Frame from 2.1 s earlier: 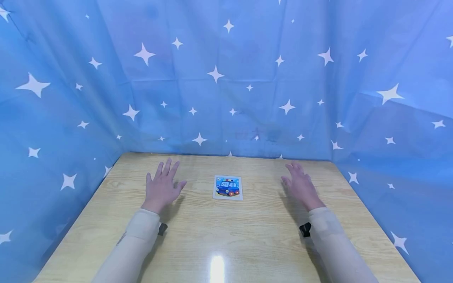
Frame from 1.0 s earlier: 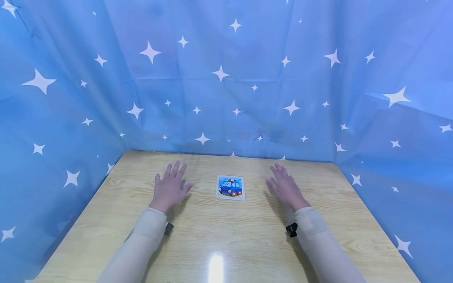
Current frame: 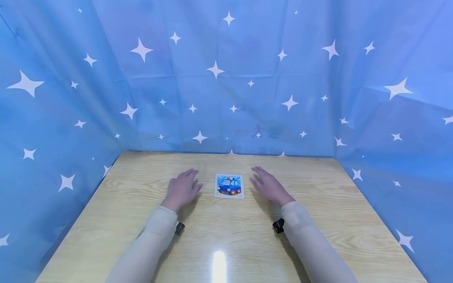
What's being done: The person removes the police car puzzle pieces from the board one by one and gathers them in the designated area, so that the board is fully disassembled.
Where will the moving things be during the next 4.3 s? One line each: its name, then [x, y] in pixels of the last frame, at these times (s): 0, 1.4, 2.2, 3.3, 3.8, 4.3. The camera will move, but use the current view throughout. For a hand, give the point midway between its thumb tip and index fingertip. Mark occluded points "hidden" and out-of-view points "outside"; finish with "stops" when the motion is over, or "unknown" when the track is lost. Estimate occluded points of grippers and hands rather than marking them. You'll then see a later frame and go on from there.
left hand: [206, 178] [222, 188] stops
right hand: [258, 173] [244, 180] stops

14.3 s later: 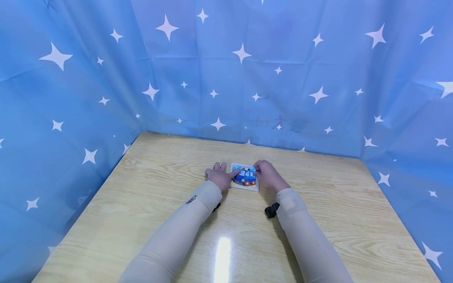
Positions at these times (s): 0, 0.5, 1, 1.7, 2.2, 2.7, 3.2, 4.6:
light blue corner puzzle piece: [253, 170] [253, 169] [254, 170] [260, 171] [268, 172] [276, 173] [283, 174] [300, 179]
right hand: [260, 170] [260, 171] [261, 170] [268, 172] [277, 172] [284, 173] [292, 174] [309, 179]

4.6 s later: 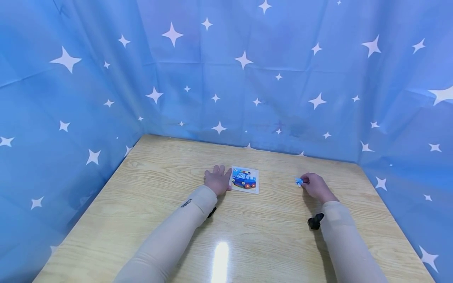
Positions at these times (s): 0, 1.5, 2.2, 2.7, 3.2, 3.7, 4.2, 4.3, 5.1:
right hand: [307, 182] [258, 174] [254, 172] [253, 172] [253, 172] [253, 172] [253, 172] [253, 172] [257, 172]

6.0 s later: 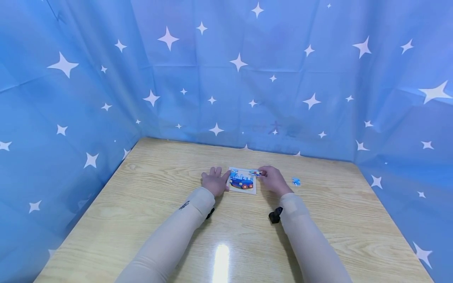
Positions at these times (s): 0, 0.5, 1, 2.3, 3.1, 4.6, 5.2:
puzzle piece with police car roof light: [256, 173] [262, 173] [271, 174] [284, 178] stops
right hand: [265, 173] [270, 174] [279, 175] [293, 179] [294, 179] [287, 174] [254, 174]

